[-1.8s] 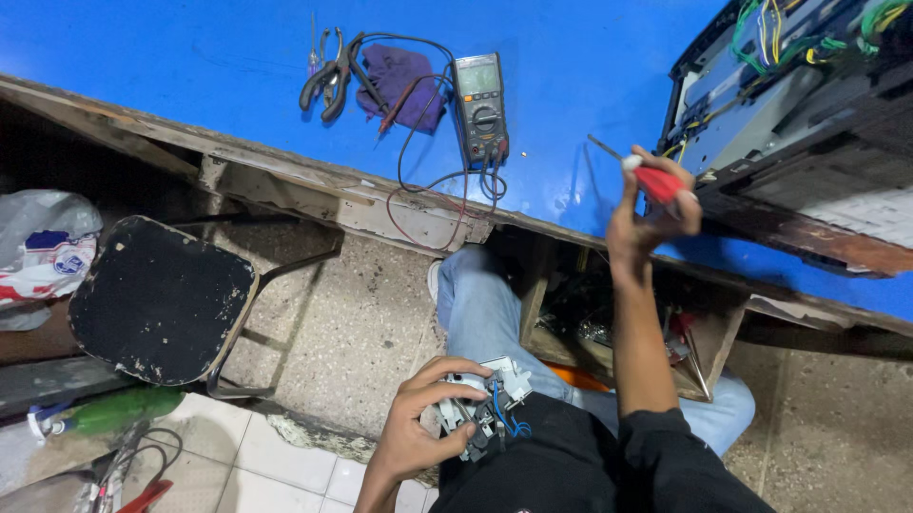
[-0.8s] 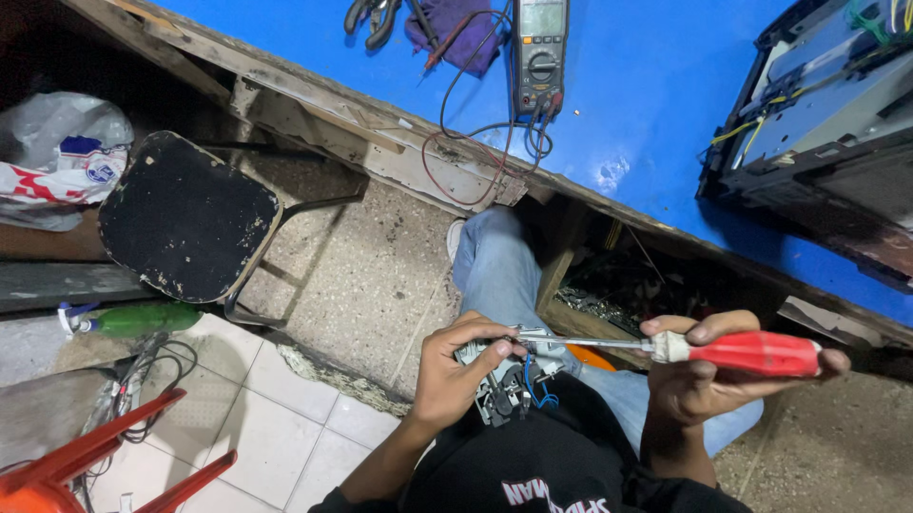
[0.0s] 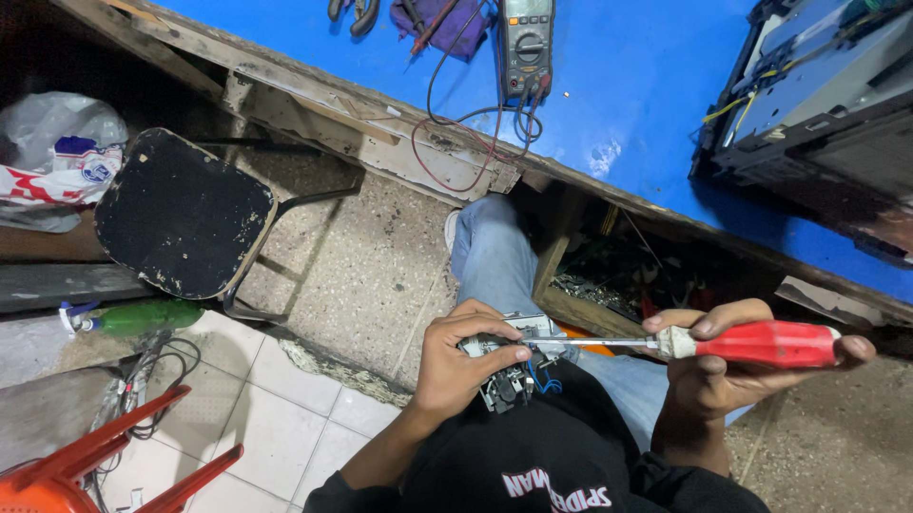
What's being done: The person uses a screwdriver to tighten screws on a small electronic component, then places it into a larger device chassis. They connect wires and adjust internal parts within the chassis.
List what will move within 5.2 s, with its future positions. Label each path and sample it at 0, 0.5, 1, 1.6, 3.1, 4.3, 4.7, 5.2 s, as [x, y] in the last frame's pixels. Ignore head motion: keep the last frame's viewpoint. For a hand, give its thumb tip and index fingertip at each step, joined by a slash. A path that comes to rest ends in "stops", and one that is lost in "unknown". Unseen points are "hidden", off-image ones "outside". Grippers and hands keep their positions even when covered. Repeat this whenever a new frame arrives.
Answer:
red-handled screwdriver: [685, 342] [689, 343] [687, 329] [724, 363] [612, 403] [609, 398] [609, 404] [616, 391]
printer fuser assembly with wires: [516, 363] [519, 362] [522, 362] [524, 360] [539, 349] stops
left hand: [527, 355]/[519, 337] [528, 358]/[520, 338] [528, 362]/[525, 339] [528, 358]/[531, 308] [535, 386]/[551, 315] [524, 377]/[537, 310] [528, 383]/[545, 319] [526, 383]/[548, 322]
right hand: [706, 347]/[841, 340] [712, 351]/[849, 338] [712, 340]/[845, 310] [758, 360]/[822, 312] [610, 457]/[615, 395] [650, 499]/[623, 436] [620, 484]/[605, 406] [660, 459]/[628, 397]

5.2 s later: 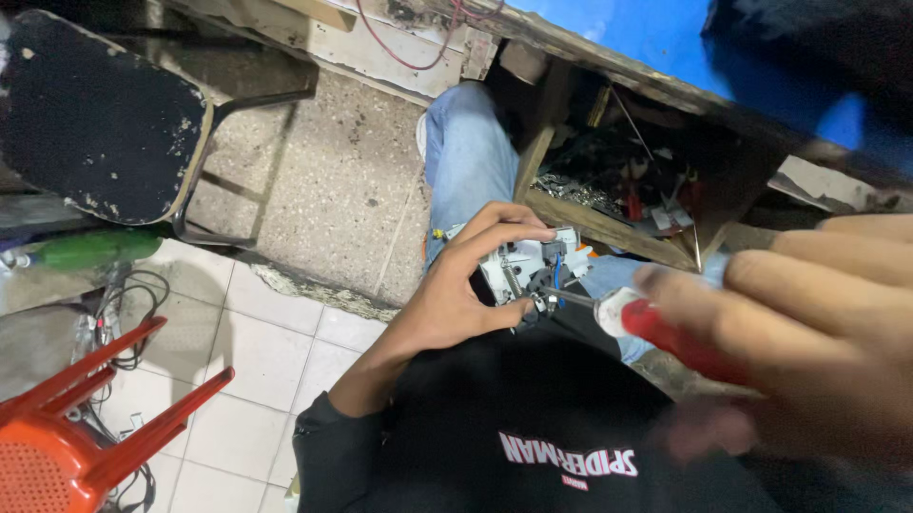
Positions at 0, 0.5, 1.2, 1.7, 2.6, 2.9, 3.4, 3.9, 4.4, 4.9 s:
red-handled screwdriver: [631, 315] [644, 337] [646, 339] [650, 367] [651, 349] [656, 368] [675, 359] [653, 343] [669, 343] [651, 367]
left hand: [525, 310]/[549, 239] [531, 315]/[552, 247] [538, 319]/[560, 262] [535, 314]/[554, 258] stops
right hand: [680, 386]/[646, 321] [669, 421]/[644, 341] [666, 460]/[613, 338] [676, 442]/[651, 353] [687, 414]/[668, 336] [690, 460]/[661, 377] [729, 456]/[686, 383] [682, 366]/[670, 295] [671, 381]/[669, 320] [664, 408]/[655, 341]

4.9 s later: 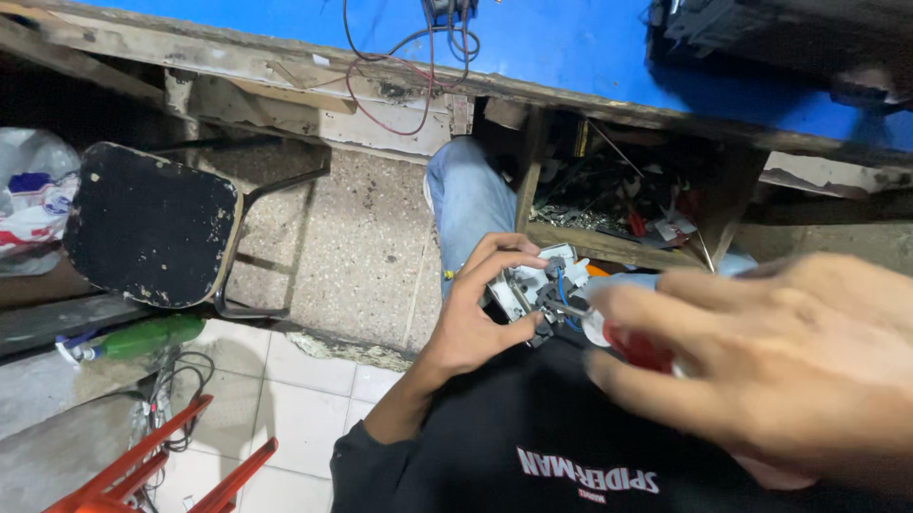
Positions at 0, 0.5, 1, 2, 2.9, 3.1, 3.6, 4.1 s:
red-handled screwdriver: [608, 332] [601, 328] [627, 44] outside stops
printer fuser assembly with wires: [536, 292] [534, 294] [537, 286] [533, 283] [541, 280] [547, 273] [569, 249] outside
wooden tool drawer: [632, 195] [632, 195] [632, 195] [629, 220] hidden hidden hidden hidden
left hand: [538, 318]/[542, 267] [532, 319]/[538, 273] [537, 318]/[540, 270] [525, 308]/[525, 265] [535, 302]/[536, 255] [557, 296]/[541, 231] [522, 290]/[511, 222] [817, 204]/outside
right hand: [662, 384]/[639, 321] [637, 378]/[661, 341] [639, 80]/[649, 54] [591, 273]/[595, 255] [584, 212]/[573, 181] [549, 301]/[541, 234] [586, 248]/[574, 223] outside

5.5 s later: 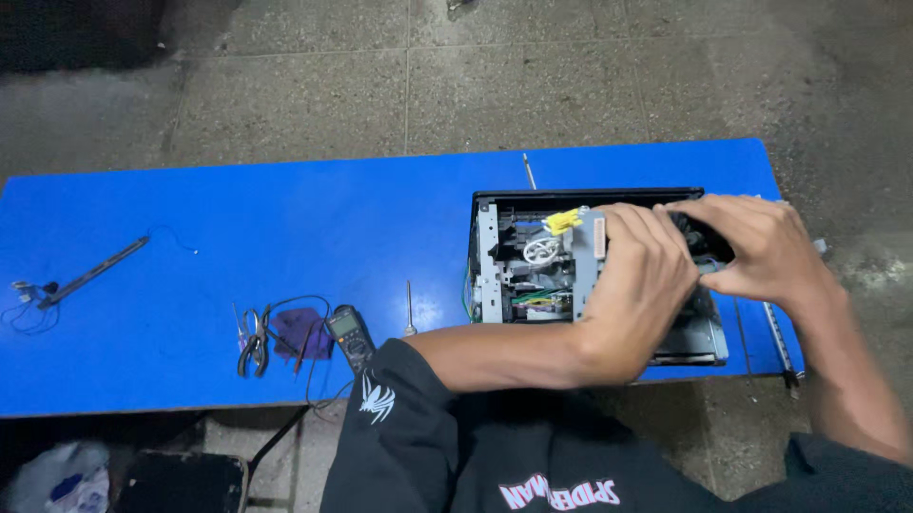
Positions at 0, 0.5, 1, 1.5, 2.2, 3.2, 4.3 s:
printer fuser assembly with wires: [671, 256] [669, 233] [702, 224] [707, 220] [708, 236] [713, 238] [599, 255]
left hand: [650, 252]/[638, 202] [699, 357]/[730, 354] [663, 254]/[678, 215] [658, 283]/[677, 258] [673, 315]/[690, 285] [650, 303]/[664, 280] [523, 326]/[528, 303]
right hand: [697, 270]/[680, 203] [715, 255]/[730, 194] [705, 240]/[756, 196] [715, 217]/[776, 184] [718, 226]/[774, 182] [747, 242]/[771, 204] [664, 292]/[638, 223]

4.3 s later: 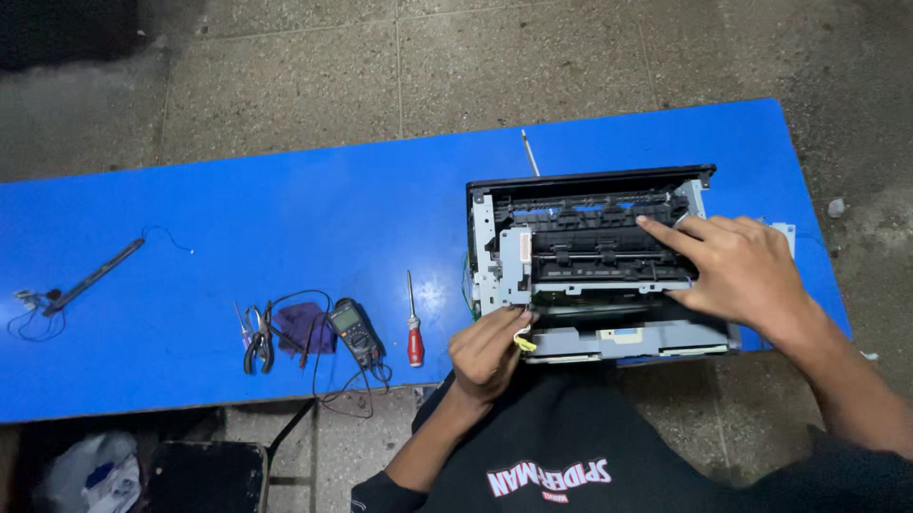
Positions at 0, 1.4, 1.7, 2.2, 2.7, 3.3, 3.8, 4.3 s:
printer fuser assembly with wires: [599, 261] [580, 257] [591, 253] [576, 246] [605, 237] [656, 248] [659, 265] [609, 266]
left hand: [520, 336]/[524, 316] [510, 318]/[507, 304] [503, 311]/[498, 297] [503, 287]/[511, 220] [578, 296]/[587, 219] [651, 288]/[692, 207] [652, 287]/[672, 271] [639, 298]/[669, 284]
right hand: [668, 296]/[641, 224] [649, 288]/[616, 224] [642, 289]/[613, 223] [640, 285]/[610, 211] [685, 283]/[695, 251] [747, 266]/[759, 252] [762, 313]/[786, 299] [742, 344]/[739, 313]

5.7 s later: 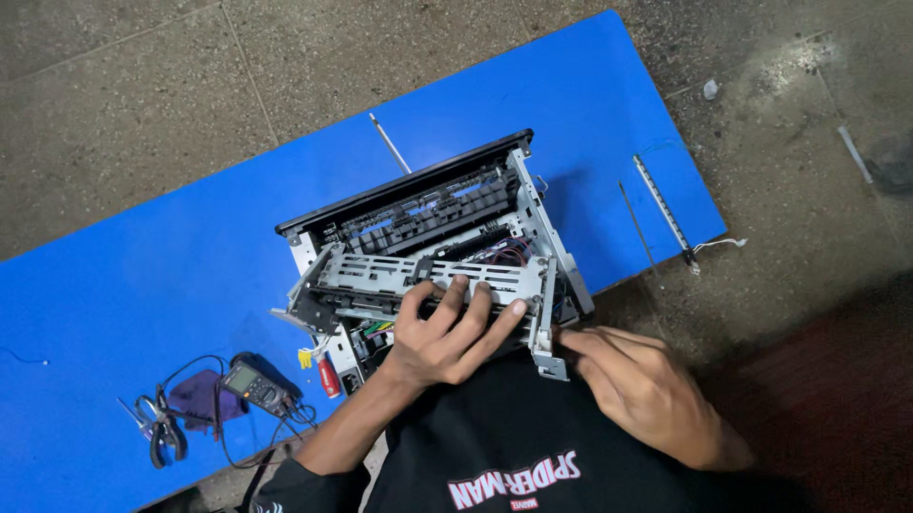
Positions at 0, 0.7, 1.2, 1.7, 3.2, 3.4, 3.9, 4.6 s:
printer fuser assembly with wires: [435, 292] [437, 291] [458, 290] [460, 290] [362, 343] [355, 339] [350, 344] [347, 342]
left hand: [501, 315]/[521, 295] [494, 312]/[517, 293] [498, 302]/[503, 291] [444, 292]/[445, 291] [377, 327]/[334, 329] [380, 325]/[329, 331] [369, 327]/[318, 332] [372, 324]/[314, 329]
right hand: [579, 360]/[565, 333] [595, 377]/[573, 353] [601, 374]/[581, 339] [573, 388]/[556, 352] [482, 417]/[440, 407] [478, 404]/[439, 400] [463, 409]/[428, 396] [465, 407]/[429, 400]

